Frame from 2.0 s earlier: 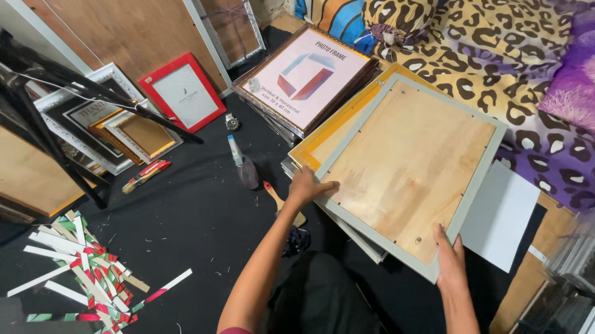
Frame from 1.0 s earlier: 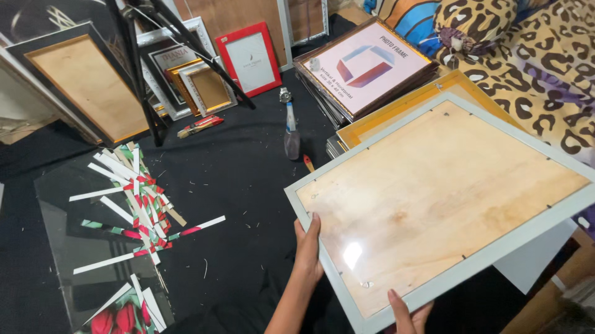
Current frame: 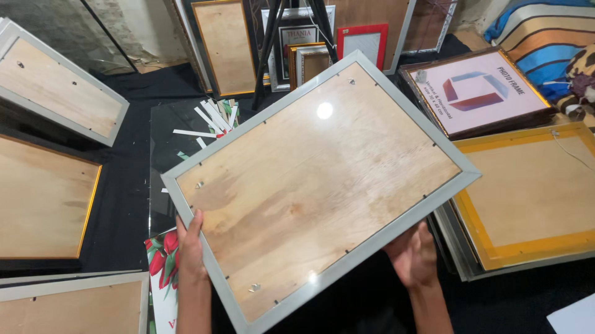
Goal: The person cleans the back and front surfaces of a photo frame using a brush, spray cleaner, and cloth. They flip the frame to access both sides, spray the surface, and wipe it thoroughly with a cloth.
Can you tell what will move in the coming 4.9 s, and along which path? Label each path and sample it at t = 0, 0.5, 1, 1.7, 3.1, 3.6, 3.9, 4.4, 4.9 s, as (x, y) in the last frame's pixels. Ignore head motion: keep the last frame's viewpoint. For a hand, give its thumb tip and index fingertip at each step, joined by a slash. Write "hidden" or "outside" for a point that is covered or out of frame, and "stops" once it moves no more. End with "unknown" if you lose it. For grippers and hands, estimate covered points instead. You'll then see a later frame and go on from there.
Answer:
gray-edged photo frame with plywood backing: (314, 184) (266, 167) (285, 173) (297, 174) (300, 176) (295, 175) (299, 173) (302, 177) (297, 174)
paintbrush with red-tipped wooden handle: (393, 186) (393, 186) (393, 186) (393, 186) (401, 177) (366, 185) (307, 200) (228, 206) (275, 194)
left hand: (198, 213)/(192, 202) (182, 152)/(174, 149) (219, 155)/(211, 153) (234, 175)/(220, 168) (242, 206)/(224, 204) (238, 207)/(229, 203) (234, 208)/(231, 201) (232, 212)/(229, 213) (243, 214)/(227, 200)
right hand: (423, 222)/(396, 201) (329, 202)/(327, 196) (335, 203)/(334, 205) (336, 199)/(347, 211) (396, 168)/(408, 161) (365, 184)/(364, 183) (309, 199)/(307, 194) (228, 209)/(228, 209) (276, 190)/(280, 192)

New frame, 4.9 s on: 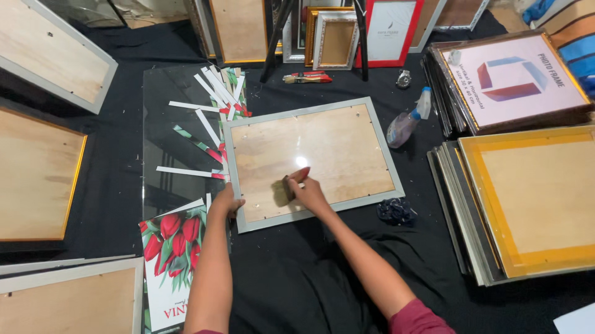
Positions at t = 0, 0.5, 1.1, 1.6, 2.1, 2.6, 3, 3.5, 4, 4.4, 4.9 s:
paintbrush with red-tipped wooden handle: (289, 186) (396, 159) (322, 157) (229, 157) (324, 151) (391, 142) (301, 140) (292, 132) (353, 133) (239, 136) (277, 125)
left hand: (249, 203)/(231, 186) (243, 187)/(232, 175) (249, 207)/(236, 193) (245, 210)/(234, 193) (253, 208)/(233, 186) (256, 181)/(239, 180) (264, 176)/(251, 171) (267, 196)/(253, 173) (268, 199)/(253, 173) (270, 197)/(247, 176) (270, 198)/(255, 172)
right hand: (289, 180)/(293, 182) (389, 156)/(393, 156) (319, 153)/(323, 146) (224, 155)/(226, 155) (322, 147)/(328, 147) (388, 141)/(388, 141) (299, 139)/(301, 139) (287, 130)/(290, 129) (352, 134)/(352, 130) (238, 140)/(237, 136) (276, 120)/(279, 118)

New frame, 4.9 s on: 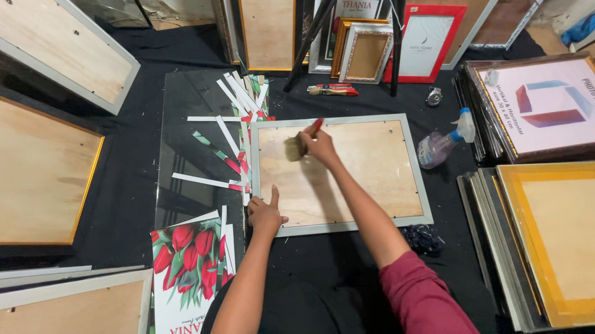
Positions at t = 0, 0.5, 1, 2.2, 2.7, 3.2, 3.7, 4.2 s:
paintbrush with red-tipped wooden handle: (302, 141) (404, 123) (335, 117) (402, 119) (420, 170) (405, 217) (324, 220) (254, 190)
left hand: (289, 217)/(274, 188) (288, 217)/(273, 188) (288, 218)/(273, 189) (288, 217)/(274, 189) (287, 215)/(273, 187) (275, 197)/(271, 185) (244, 187)/(241, 176) (221, 172)/(219, 164)
right hand: (300, 135)/(303, 134) (405, 117)/(406, 115) (337, 119)/(338, 115) (406, 116)/(400, 111) (418, 173)/(418, 174) (401, 219)/(401, 217) (316, 222)/(321, 226) (257, 196)/(249, 187)

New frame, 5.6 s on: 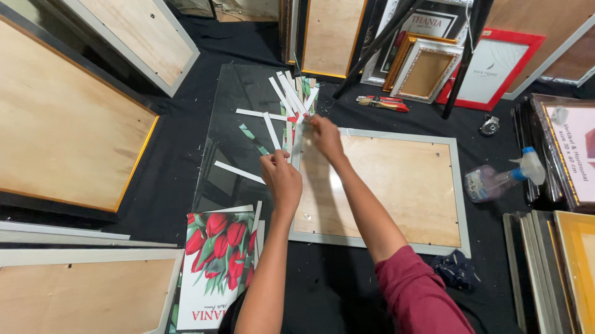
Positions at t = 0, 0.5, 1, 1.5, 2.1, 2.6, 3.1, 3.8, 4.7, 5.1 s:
gray-edged photo frame with plywood backing: (374, 186) (374, 186) (377, 187) (377, 190) (372, 191) (377, 193) (385, 165) (395, 170) (374, 190) (369, 185)
paintbrush with red-tipped wooden handle: (308, 124) (425, 129) (336, 133) (477, 192) (468, 214) (480, 219) (504, 223) (500, 224) (500, 210) (476, 200)
left hand: (284, 165)/(286, 158) (288, 168)/(291, 160) (294, 172)/(295, 164) (306, 193)/(287, 182) (299, 192)/(287, 187) (294, 181)/(289, 183) (291, 155)/(292, 158) (275, 151)/(286, 153) (279, 171)/(280, 165) (286, 177)/(284, 163)
right hand: (312, 127)/(307, 123) (424, 122)/(426, 124) (333, 133)/(336, 130) (474, 182)/(481, 172) (463, 207)/(464, 207) (463, 207)/(466, 205) (497, 199)/(506, 195) (525, 191)/(492, 189) (484, 199)/(484, 192) (464, 192)/(464, 183)

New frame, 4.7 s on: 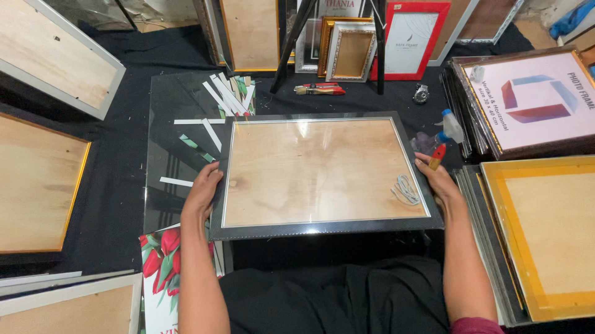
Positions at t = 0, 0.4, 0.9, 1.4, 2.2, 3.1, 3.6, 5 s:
gray-edged photo frame with plywood backing: (321, 172) (317, 168) (312, 165) (312, 167) (313, 163) (309, 164) stops
paintbrush with red-tipped wooden handle: (434, 167) (413, 162) (393, 162) (415, 170) (390, 195) (357, 205) (357, 192) (273, 221)
left hand: (219, 172)/(220, 165) (228, 177)/(226, 163) (236, 178)/(236, 162) (242, 176)/(229, 163) (261, 181)/(245, 175) (267, 183)/(252, 176) (267, 180)/(252, 174) (243, 166)/(232, 159)
right hand: (418, 160)/(419, 154) (401, 157)/(401, 149) (391, 164)/(391, 155) (410, 152)/(417, 166) (386, 202)/(387, 190) (348, 202)/(345, 197) (344, 192)/(350, 192) (268, 221)/(264, 216)

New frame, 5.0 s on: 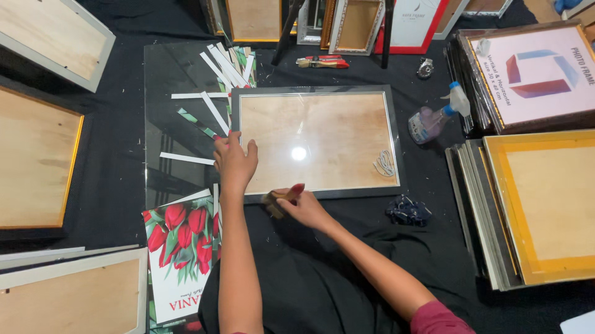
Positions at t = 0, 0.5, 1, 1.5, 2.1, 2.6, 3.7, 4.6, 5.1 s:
paintbrush with red-tipped wooden handle: (283, 199) (275, 189) (282, 135) (250, 190) (248, 145) (240, 118) (301, 85) (387, 108) (390, 133)
left hand: (252, 143)/(240, 136) (236, 141)/(228, 136) (233, 141)/(224, 136) (235, 141)/(227, 133) (232, 142)/(226, 134) (235, 141)/(231, 131) (266, 141)/(259, 133) (274, 177)/(248, 150) (275, 175)/(249, 148)
right hand: (278, 198)/(274, 194) (272, 193)/(274, 191) (284, 138)/(278, 127) (238, 199)/(247, 199) (244, 160)/(248, 156) (231, 125)/(232, 122) (298, 83)/(304, 82) (388, 112)/(381, 108) (387, 133)/(393, 135)

